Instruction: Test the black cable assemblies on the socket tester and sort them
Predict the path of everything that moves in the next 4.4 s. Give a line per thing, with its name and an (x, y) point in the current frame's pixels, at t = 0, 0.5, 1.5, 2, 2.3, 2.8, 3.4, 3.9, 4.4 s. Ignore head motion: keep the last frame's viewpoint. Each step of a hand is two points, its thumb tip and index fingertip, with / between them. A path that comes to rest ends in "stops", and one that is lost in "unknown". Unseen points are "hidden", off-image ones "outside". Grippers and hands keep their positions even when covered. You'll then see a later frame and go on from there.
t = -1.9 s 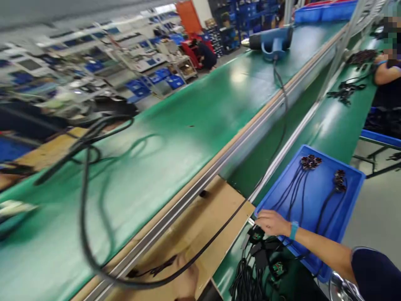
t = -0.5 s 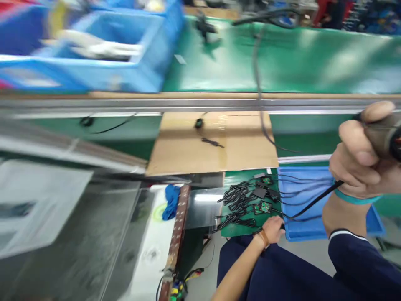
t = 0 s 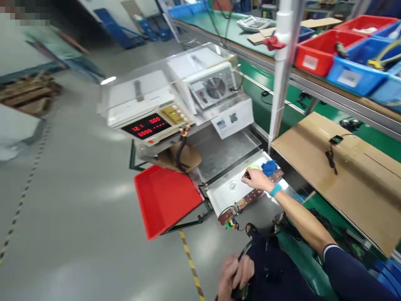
black cable assembly with round plug: (254, 240) (212, 233) (243, 225) (246, 219) (246, 208) (250, 210) (251, 209) (252, 209) (256, 211)
left hand: (235, 257)/(232, 286) (173, 266)/(176, 295) unknown
right hand: (241, 180)/(247, 177) (226, 190)/(227, 186) (237, 236)/(240, 235) (245, 223)/(250, 222) (232, 190)/(234, 190) (231, 188)/(231, 183) stops

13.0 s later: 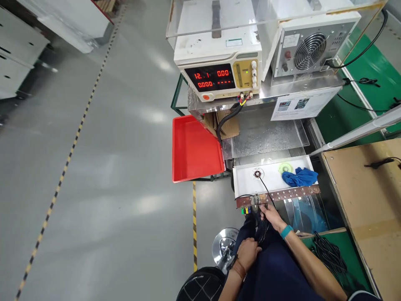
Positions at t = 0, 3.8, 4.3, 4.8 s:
black cable assembly with round plug: (271, 203) (248, 197) (258, 202) (272, 209)
right hand: (258, 206)/(260, 212) (255, 179)/(252, 173) unknown

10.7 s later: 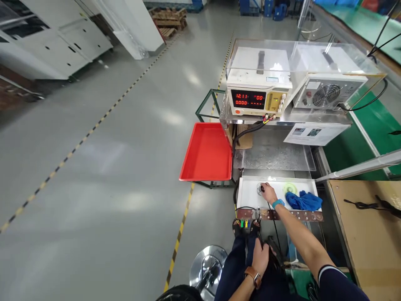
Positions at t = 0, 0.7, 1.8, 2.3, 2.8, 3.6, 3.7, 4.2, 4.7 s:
black cable assembly with round plug: (276, 232) (296, 214) (298, 217) (299, 218) (297, 217) (298, 218) (298, 217) (298, 217) (294, 214)
left hand: (265, 239)/(262, 243) (257, 224)/(258, 234) (257, 221)/(258, 232) (256, 220)/(258, 232) (258, 221)/(259, 229) stops
right hand: (264, 191)/(261, 185) (261, 190)/(261, 190) (261, 190)/(260, 190) (256, 190)/(259, 187) (256, 191)/(259, 188) (256, 192)/(259, 188) (256, 192)/(259, 188) (256, 191)/(259, 187) (262, 190)/(259, 190)

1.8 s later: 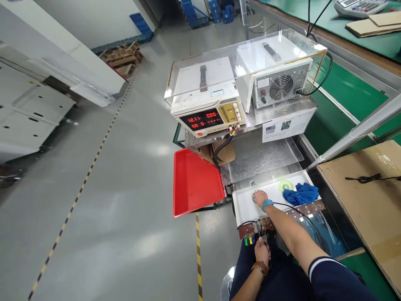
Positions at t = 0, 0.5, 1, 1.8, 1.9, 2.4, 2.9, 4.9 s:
black cable assembly with round plug: (301, 213) (301, 214) (300, 213) (301, 214) (301, 213) (300, 213) (296, 211) (328, 234)
left hand: (261, 233)/(266, 243) (260, 232)/(266, 243) (262, 233)/(265, 240) (263, 233)/(265, 239) (263, 233)/(265, 239) (263, 232)/(265, 239) (263, 231)/(264, 240) (267, 240)/(261, 244)
right hand: (257, 198)/(256, 198) (252, 200)/(254, 195) (253, 201)/(255, 196) (253, 201)/(255, 196) (253, 201)/(255, 196) (253, 201)/(255, 195) (259, 197)/(256, 198) (284, 189)/(287, 186)

